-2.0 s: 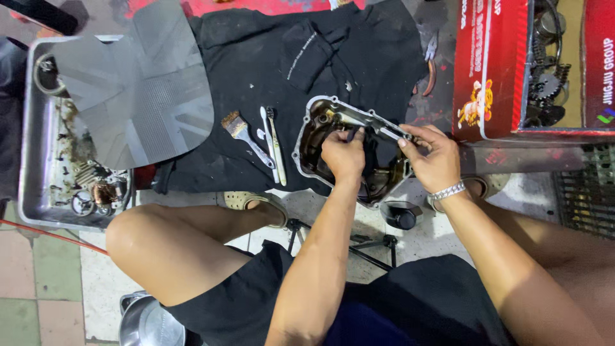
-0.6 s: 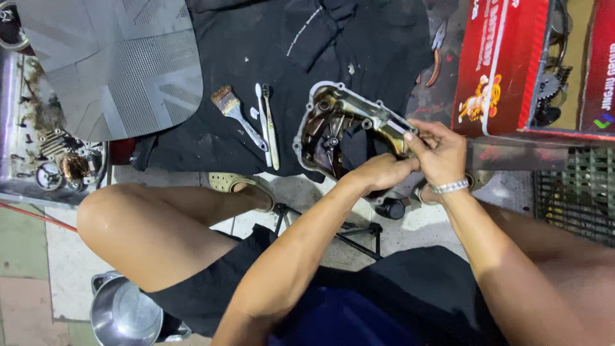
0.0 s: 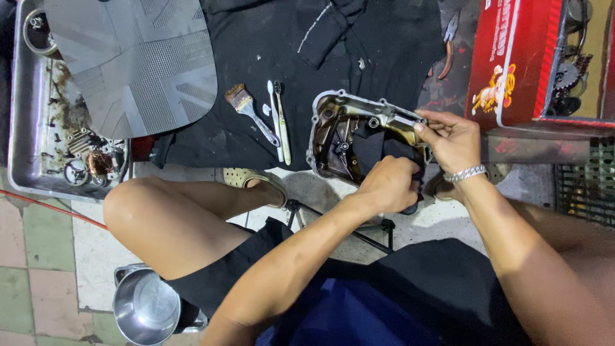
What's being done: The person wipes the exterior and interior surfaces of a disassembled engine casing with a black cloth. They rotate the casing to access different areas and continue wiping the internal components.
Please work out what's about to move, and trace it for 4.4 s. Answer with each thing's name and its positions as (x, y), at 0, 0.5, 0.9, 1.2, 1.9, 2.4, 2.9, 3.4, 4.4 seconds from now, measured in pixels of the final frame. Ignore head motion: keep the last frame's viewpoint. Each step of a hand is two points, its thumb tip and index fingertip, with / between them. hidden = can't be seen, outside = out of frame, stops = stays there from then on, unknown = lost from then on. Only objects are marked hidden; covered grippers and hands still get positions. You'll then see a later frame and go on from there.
metal engine casing: (368, 145) (361, 144) (363, 139) (355, 131) (360, 123) stops
small black wiping cloth: (381, 154) (405, 143) (404, 137) (405, 129) (377, 141) (364, 136) (367, 134) (376, 128) (368, 134)
left hand: (412, 188)/(412, 184) (375, 130)/(395, 112) (322, 135)/(316, 122) (314, 121)/(312, 102) (323, 112)/(314, 90) (322, 112)/(316, 91) (320, 104)/(318, 92) (314, 101)/(316, 100) (312, 103)/(314, 101)
right hand: (417, 129)/(419, 115) (403, 137)/(396, 114) (440, 139)/(420, 123) (438, 127)/(425, 105) (382, 166)/(375, 158) (352, 139)/(355, 126) (353, 125)/(357, 114) (360, 137)/(350, 126) (372, 140)/(361, 116)

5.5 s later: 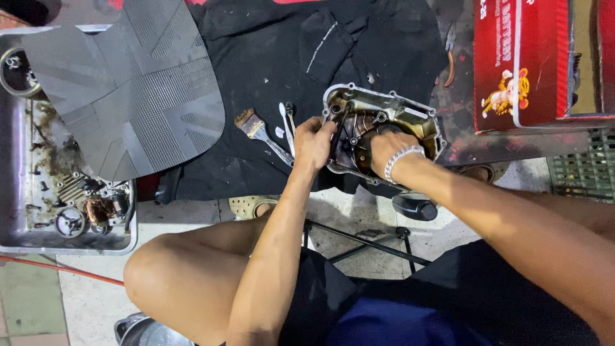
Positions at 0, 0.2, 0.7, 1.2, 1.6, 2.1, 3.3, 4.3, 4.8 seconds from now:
metal engine casing: (382, 136) (383, 137) (384, 138) (386, 136) (386, 139) (385, 143) (386, 141) (393, 157) (399, 158)
small black wiping cloth: (379, 142) (378, 139) (385, 139) (389, 139) (391, 156) (384, 157) (392, 165) (382, 170) (387, 176)
left hand: (332, 124)/(331, 124) (332, 124)/(330, 125) (332, 125)/(328, 123) (334, 125)/(328, 122) (334, 126)/(330, 124) (334, 126)/(328, 125) (332, 129)/(325, 125) (342, 135)/(336, 127) (355, 135)/(345, 129)
right hand: (382, 154)/(381, 140) (376, 145)/(374, 110) (378, 136)/(376, 123) (383, 145)/(377, 118) (390, 145)/(376, 124) (379, 148)/(385, 148) (383, 146)/(365, 135) (378, 195)/(386, 185) (399, 193)/(401, 186)

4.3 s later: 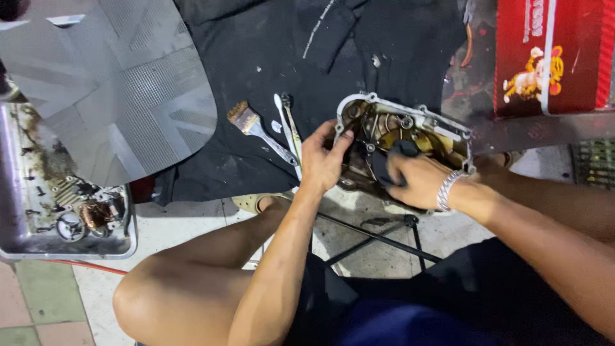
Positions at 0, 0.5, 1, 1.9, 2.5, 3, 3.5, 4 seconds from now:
small black wiping cloth: (392, 161) (398, 166) (395, 166) (450, 137) (403, 139) (425, 167) stops
left hand: (346, 131)/(339, 120) (360, 131)/(350, 122) (357, 125)/(348, 122) (443, 141)/(433, 103) (396, 156)/(397, 134) (441, 160)/(437, 150) (441, 152)/(420, 150) (443, 152)/(425, 153)
right hand: (389, 190)/(397, 177) (411, 185)/(413, 176) (413, 189)/(409, 184) (482, 124)/(476, 106) (471, 164)/(466, 143) (467, 170)/(462, 148) stops

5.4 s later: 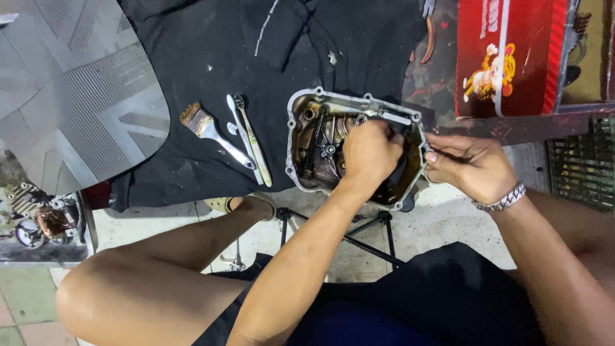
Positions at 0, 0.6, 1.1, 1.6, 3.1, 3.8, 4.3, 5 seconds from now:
metal engine casing: (357, 148) (358, 148) (358, 148) (359, 149) (361, 155) (371, 150) (378, 134) (370, 107)
small black wiping cloth: (394, 161) (386, 162) (405, 160) (394, 170) (247, 117) (243, 106) stops
left hand: (399, 137)/(386, 139) (383, 158)/(368, 145) (398, 180)/(395, 166) (394, 179)/(394, 169) (251, 127)/(240, 115) (252, 126)/(239, 107) (296, 192)/(300, 104) (310, 147)/(298, 84)
right hand: (430, 159)/(426, 141) (434, 161)/(429, 143) (430, 162)/(426, 144) (433, 157)/(428, 139) (418, 174)/(428, 145) (424, 183)/(423, 140) (425, 175)/(434, 128) (425, 133)/(434, 78)

